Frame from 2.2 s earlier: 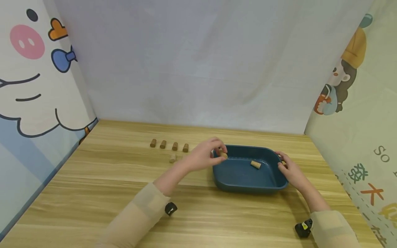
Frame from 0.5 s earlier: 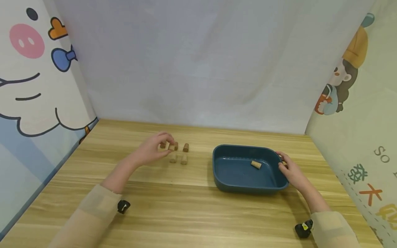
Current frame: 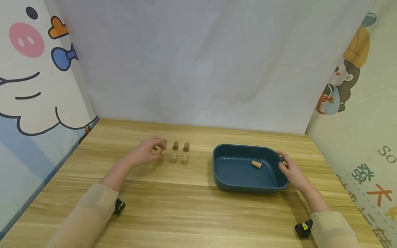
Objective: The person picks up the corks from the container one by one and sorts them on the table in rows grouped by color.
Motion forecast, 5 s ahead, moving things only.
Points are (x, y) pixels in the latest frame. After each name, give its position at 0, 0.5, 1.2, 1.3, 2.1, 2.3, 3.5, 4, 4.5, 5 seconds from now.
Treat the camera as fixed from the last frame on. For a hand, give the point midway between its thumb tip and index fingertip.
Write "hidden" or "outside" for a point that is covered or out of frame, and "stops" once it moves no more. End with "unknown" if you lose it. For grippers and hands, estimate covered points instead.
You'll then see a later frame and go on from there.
left hand: (164, 151) (162, 152) (162, 153) (161, 153) (167, 146) (173, 146) (222, 149) (243, 153) (251, 159) (251, 164)

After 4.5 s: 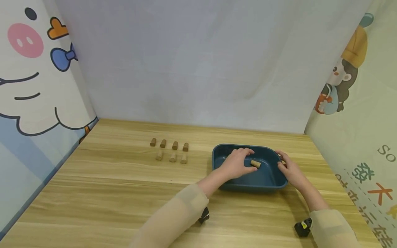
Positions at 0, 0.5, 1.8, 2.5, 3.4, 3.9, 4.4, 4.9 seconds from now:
light tan cork: (256, 163) (256, 163) (254, 167) (251, 168) (247, 164) (242, 163) (235, 157) (221, 151)
left hand: (250, 159) (250, 164) (249, 167) (247, 170) (244, 163) (239, 161) (233, 154) (219, 149)

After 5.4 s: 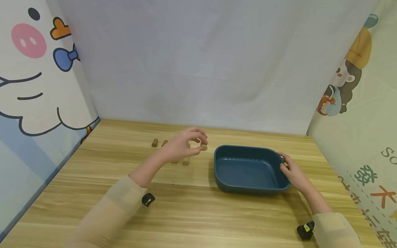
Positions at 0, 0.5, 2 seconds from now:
light tan cork: (203, 147) (180, 144) (151, 155)
left hand: (202, 146) (181, 143) (154, 152)

